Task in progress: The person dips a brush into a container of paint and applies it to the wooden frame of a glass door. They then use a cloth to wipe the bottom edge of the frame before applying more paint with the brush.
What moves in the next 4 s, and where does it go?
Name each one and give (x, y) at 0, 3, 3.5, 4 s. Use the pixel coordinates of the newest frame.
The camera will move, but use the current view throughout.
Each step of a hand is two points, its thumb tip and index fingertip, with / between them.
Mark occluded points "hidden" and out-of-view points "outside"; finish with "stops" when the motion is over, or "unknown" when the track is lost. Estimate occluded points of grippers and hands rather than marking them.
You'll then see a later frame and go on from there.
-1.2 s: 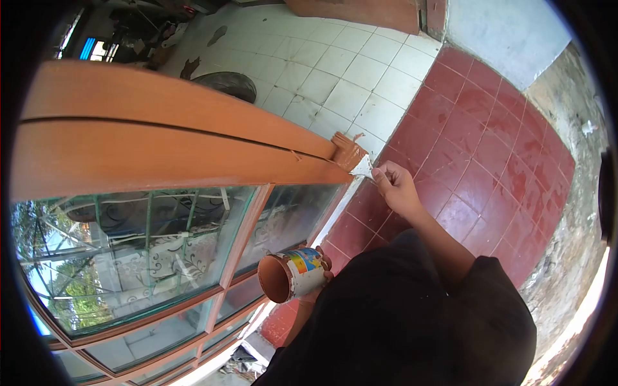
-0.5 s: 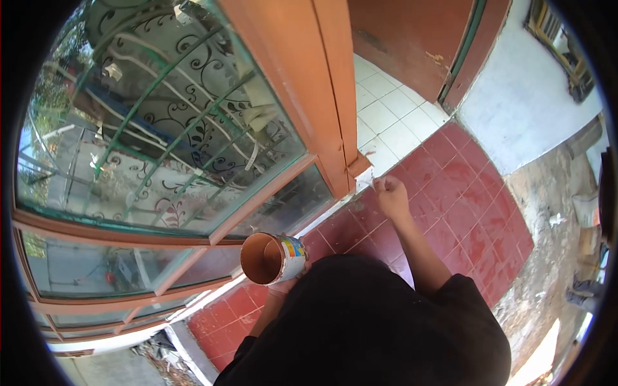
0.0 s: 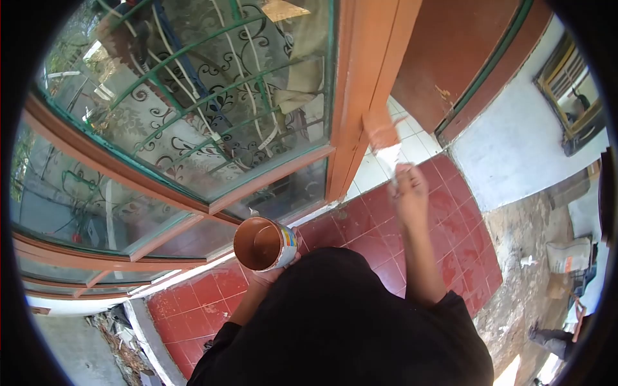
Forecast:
paintbrush with white handle: (386, 146) (347, 200) (348, 208) (351, 202)
right hand: (401, 162)/(394, 173) (347, 207)/(348, 207) (354, 219)/(351, 218) (357, 214)/(356, 215)

